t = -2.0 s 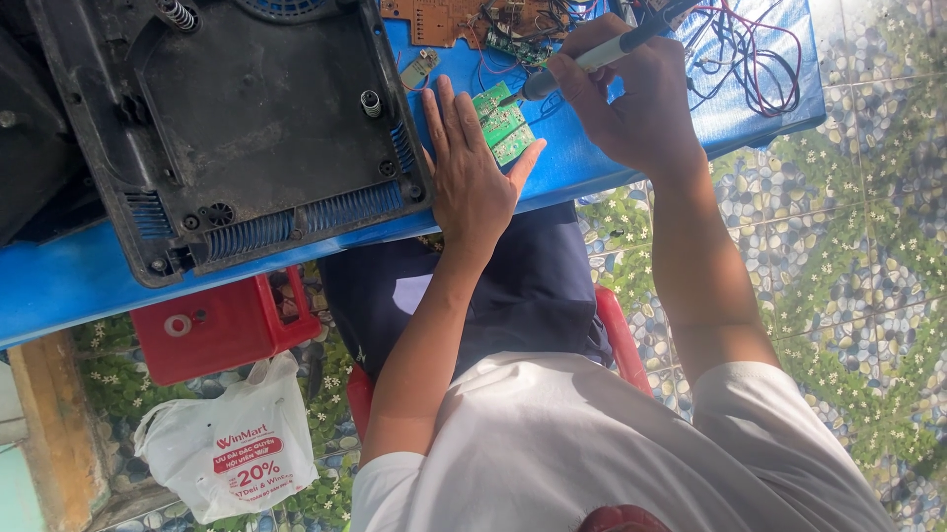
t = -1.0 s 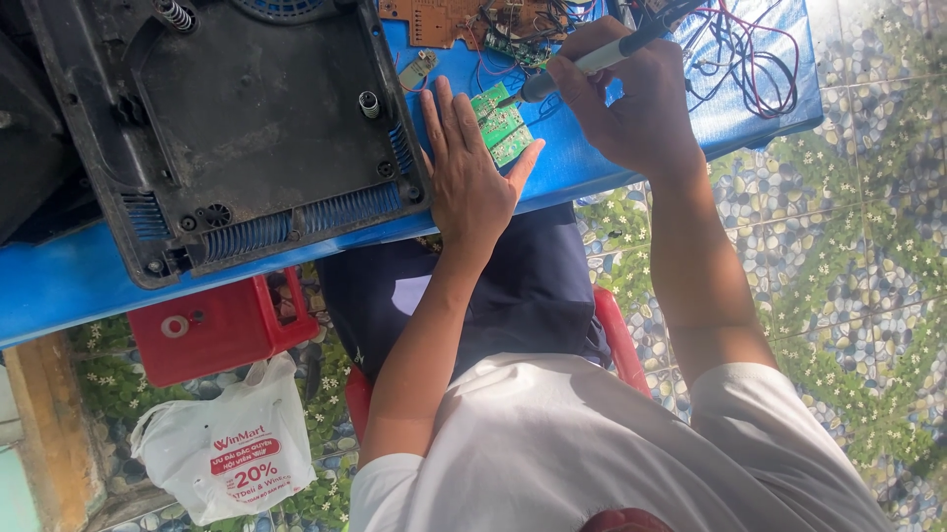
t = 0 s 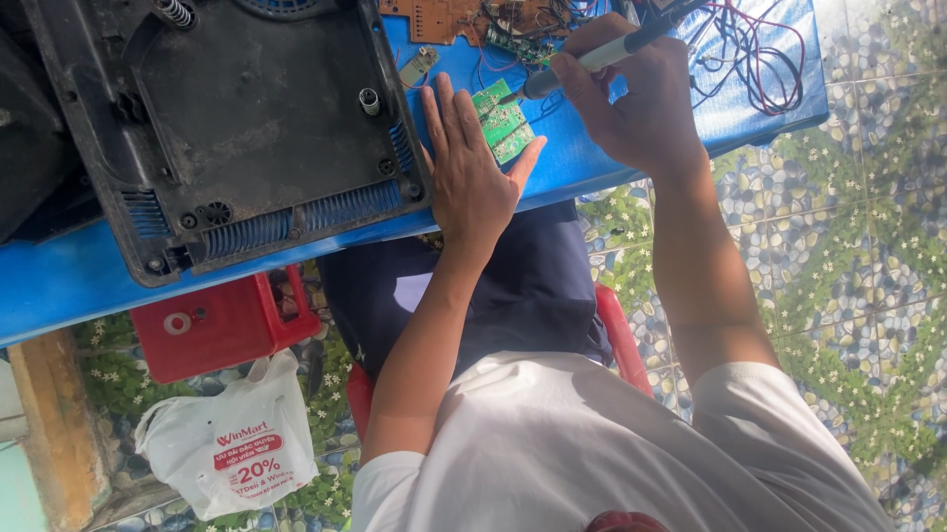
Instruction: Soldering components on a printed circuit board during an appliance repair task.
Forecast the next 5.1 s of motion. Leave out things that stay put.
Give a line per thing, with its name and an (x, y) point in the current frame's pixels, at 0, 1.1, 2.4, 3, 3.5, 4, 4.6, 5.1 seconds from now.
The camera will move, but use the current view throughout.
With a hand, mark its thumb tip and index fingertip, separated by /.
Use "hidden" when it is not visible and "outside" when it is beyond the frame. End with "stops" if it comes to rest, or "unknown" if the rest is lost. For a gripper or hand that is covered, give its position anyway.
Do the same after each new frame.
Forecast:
white and blue soldering iron: (598, 58) (598, 55) (594, 57) (598, 57) (598, 58) (595, 57) (567, 37) (571, 39)
right hand: (558, 57)/(561, 64) (556, 59)/(561, 67) (553, 57)/(563, 65) (557, 56)/(562, 66) (556, 58)/(561, 64) (557, 57)/(560, 63) (536, 41)/(543, 36) (537, 42)/(549, 51)

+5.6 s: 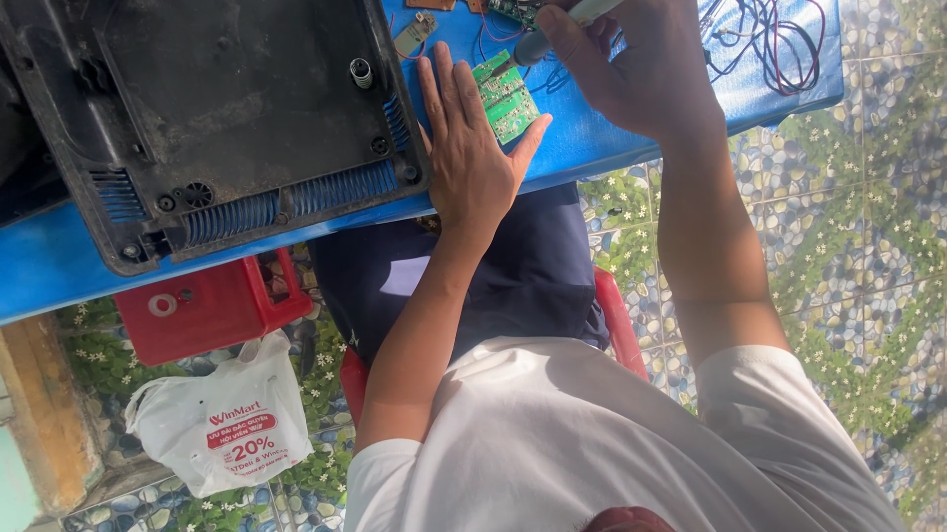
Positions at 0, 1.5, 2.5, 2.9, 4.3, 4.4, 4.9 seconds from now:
white and blue soldering iron: (587, 10) (601, 23) stops

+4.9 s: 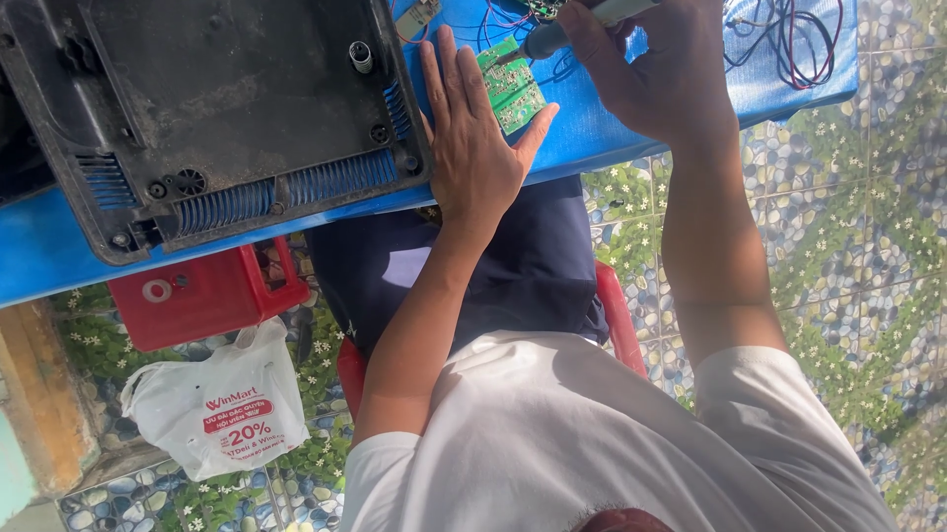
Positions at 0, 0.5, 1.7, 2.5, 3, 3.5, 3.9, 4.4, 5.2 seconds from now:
white and blue soldering iron: (611, 10) (609, 3) (602, 2) (627, 42) (621, 73) (617, 83) (617, 87) (645, 77) (638, 79)
left hand: (561, 105)/(468, 45) (560, 103)/(468, 41) (566, 102)/(478, 35) (568, 100)/(482, 29) (562, 98)/(477, 37) stops
right hand: (569, 5)/(573, 20) (571, 1)/(573, 21) outside/(571, 9) (570, 20)/(605, 29) (567, 36)/(583, 59) (565, 45)/(580, 70) (569, 50)/(582, 72) (595, 37)/(622, 64) (585, 40)/(612, 67)

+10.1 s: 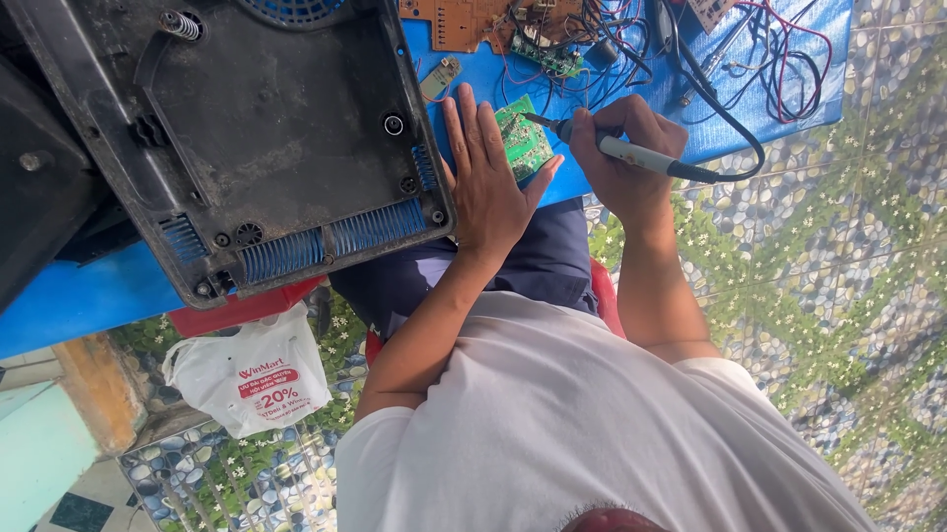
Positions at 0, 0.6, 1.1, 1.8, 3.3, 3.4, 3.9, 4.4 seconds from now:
white and blue soldering iron: (623, 151) (624, 151) (623, 149) (622, 149) (600, 173) (604, 173) (625, 155) (635, 139)
left hand: (562, 159)/(484, 99) (561, 160)/(483, 101) (562, 160)/(483, 101) (563, 161)/(484, 100) (561, 193)/(490, 150) (564, 195)/(492, 151) (569, 174)/(489, 117) (567, 156)/(488, 93)
right hand: (577, 109)/(602, 136) (579, 109)/(603, 136) (579, 108)/(600, 135) (578, 108)/(598, 135) (562, 150)/(572, 162) (564, 150)/(573, 162) (582, 127)/(591, 147) (592, 106)/(597, 130)

